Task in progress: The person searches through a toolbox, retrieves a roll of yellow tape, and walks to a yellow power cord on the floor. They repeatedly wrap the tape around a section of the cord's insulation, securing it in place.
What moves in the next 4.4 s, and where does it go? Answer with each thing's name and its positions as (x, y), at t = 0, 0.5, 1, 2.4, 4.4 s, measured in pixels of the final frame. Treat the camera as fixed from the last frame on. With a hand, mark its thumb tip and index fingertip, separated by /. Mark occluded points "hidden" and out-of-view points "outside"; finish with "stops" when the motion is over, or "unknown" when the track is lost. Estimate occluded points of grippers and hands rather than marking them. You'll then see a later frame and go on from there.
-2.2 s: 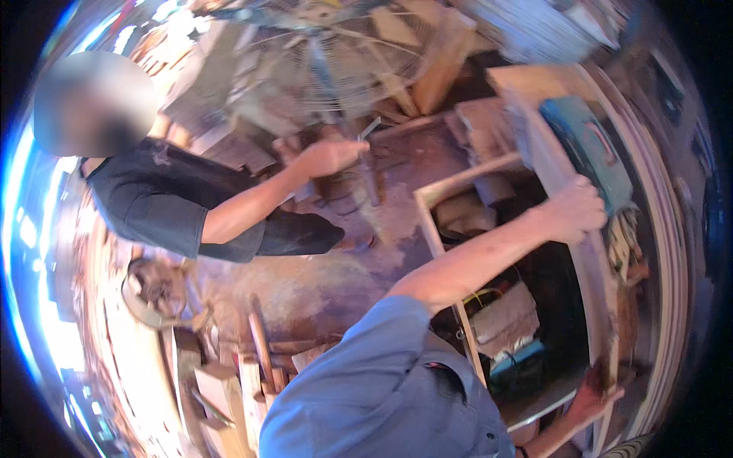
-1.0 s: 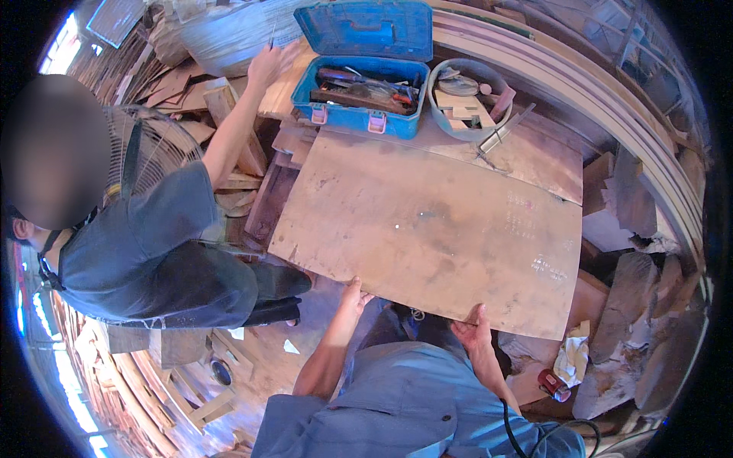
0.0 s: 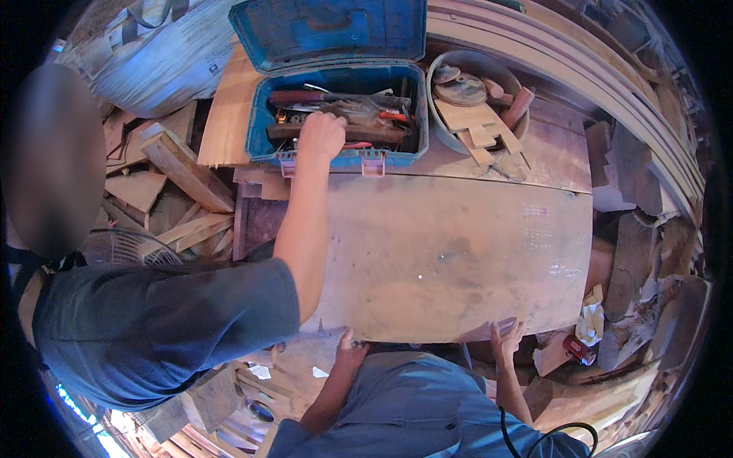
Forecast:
left hand: (356, 332)/(354, 327) (362, 342)/(361, 337) (368, 344)/(362, 336) (357, 336)/(361, 336) (357, 337)/(368, 341)
right hand: (494, 326)/(517, 319) (472, 319)/(511, 309) (475, 325)/(513, 314) (473, 325)/(513, 314) (479, 332)/(517, 318)

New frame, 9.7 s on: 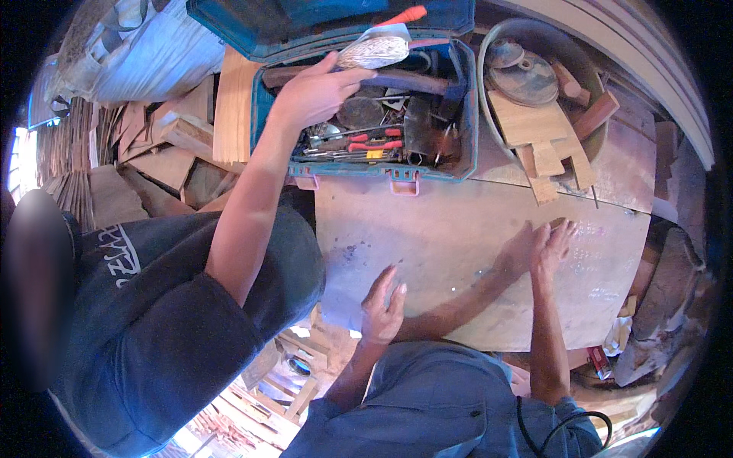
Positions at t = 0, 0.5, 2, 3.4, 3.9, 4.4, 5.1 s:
clear plastic packet: (428, 132) hidden (551, 191) (565, 216) (562, 202) (560, 200) (571, 221)
left hand: (402, 286)/(393, 268) (421, 147)/(404, 142) (525, 240)/(526, 212) (403, 101)/(406, 96) (550, 233)/(561, 214) (552, 245)/(561, 224) (555, 263)/(561, 239)
right hand: (546, 227)/(569, 223) (540, 215)/(570, 215) (544, 221)/(566, 221) (531, 218)/(545, 218) (531, 217)/(549, 215) (529, 219)/(550, 213) (536, 222)/(559, 215)

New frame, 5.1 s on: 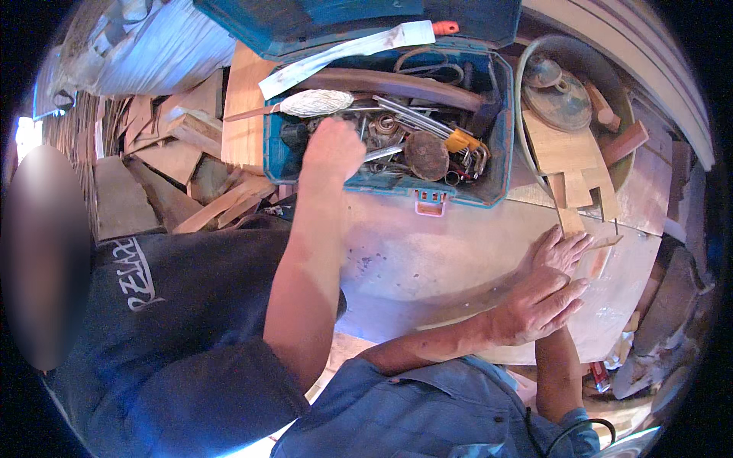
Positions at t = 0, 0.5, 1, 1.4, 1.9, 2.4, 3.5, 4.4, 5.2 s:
yellow tape roll: hidden hidden hidden (380, 239) (380, 239) (380, 239) (373, 314) (299, 360) (339, 373)
left hand: (575, 299)/(585, 280) (577, 297)/(585, 276) (574, 292)/(582, 269) (575, 295)/(584, 271) (567, 292)/(577, 272) (387, 221)/(372, 196) (368, 386)/(376, 355) (283, 395)/(281, 387) (329, 404)/(324, 403)
right hand: (556, 245)/(580, 242) (556, 237)/(582, 234) (553, 239)/(581, 237) (553, 238)/(584, 236) (554, 236)/(586, 234) (553, 218)/(582, 223) (546, 226)/(568, 214) (301, 395)/(304, 391) (327, 387)/(331, 387)

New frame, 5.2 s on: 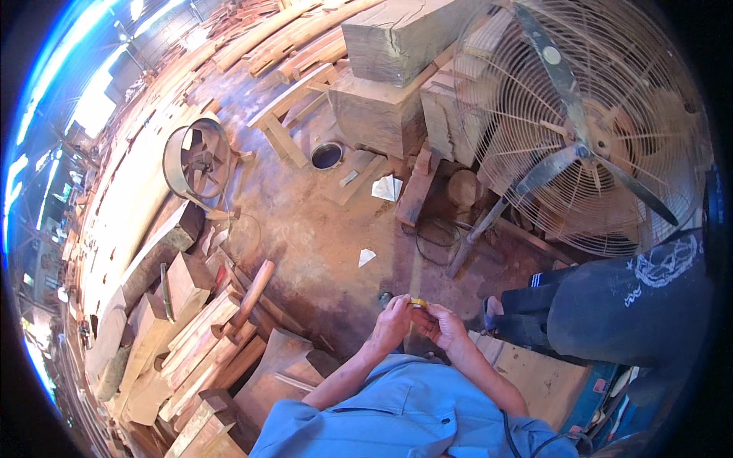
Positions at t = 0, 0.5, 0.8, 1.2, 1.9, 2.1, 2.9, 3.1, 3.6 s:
yellow tape roll: (418, 303) (375, 270) (357, 252) (333, 220) (389, 239) (405, 253) (391, 252) (377, 245) (354, 247)
left hand: (410, 307)/(408, 297) (359, 261)/(360, 254) (336, 239)/(339, 236) (322, 209)/(323, 208) (379, 231)/(380, 233) (401, 249)/(400, 248) (386, 252)/(382, 254) (374, 245)/(371, 245) (333, 224)/(333, 225)
right hand: (430, 305)/(422, 305) (373, 252)/(369, 257) (350, 233)/(349, 234) (329, 203)/(329, 207) (391, 234)/(390, 234) (414, 251)/(411, 253) (399, 247)/(399, 251) (387, 238)/(385, 243) (346, 226)/(343, 229)

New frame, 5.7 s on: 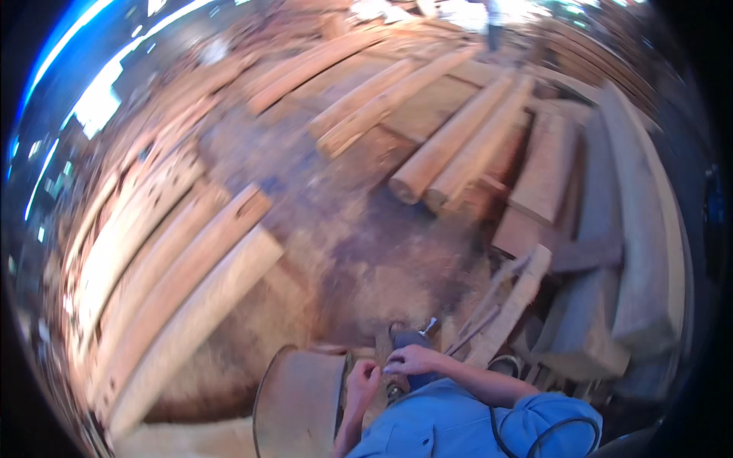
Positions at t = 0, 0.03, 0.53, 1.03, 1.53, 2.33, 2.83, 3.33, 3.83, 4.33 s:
yellow tape roll: (386, 368) (384, 359) (354, 244) (294, 164) (266, 112) (232, 85) (208, 81) (200, 85) (183, 94) (160, 109)
left hand: (378, 372)/(374, 369) (378, 364)/(375, 361) (352, 246)/(350, 245) (294, 170)/(294, 172) (265, 115)/(265, 117) (227, 87)/(228, 89) (202, 87)/(202, 88) (196, 88)/(197, 89) (182, 96)/(181, 98) (158, 112)/(157, 113)
right hand: (386, 372)/(389, 364) (386, 365)/(389, 356) (349, 239)/(358, 242) (288, 158)/(294, 162) (262, 107)/(266, 111) (231, 84)/(232, 87) (207, 81)/(208, 83) (200, 84)/(200, 85) (184, 92)/(184, 94) (160, 108)/(161, 110)

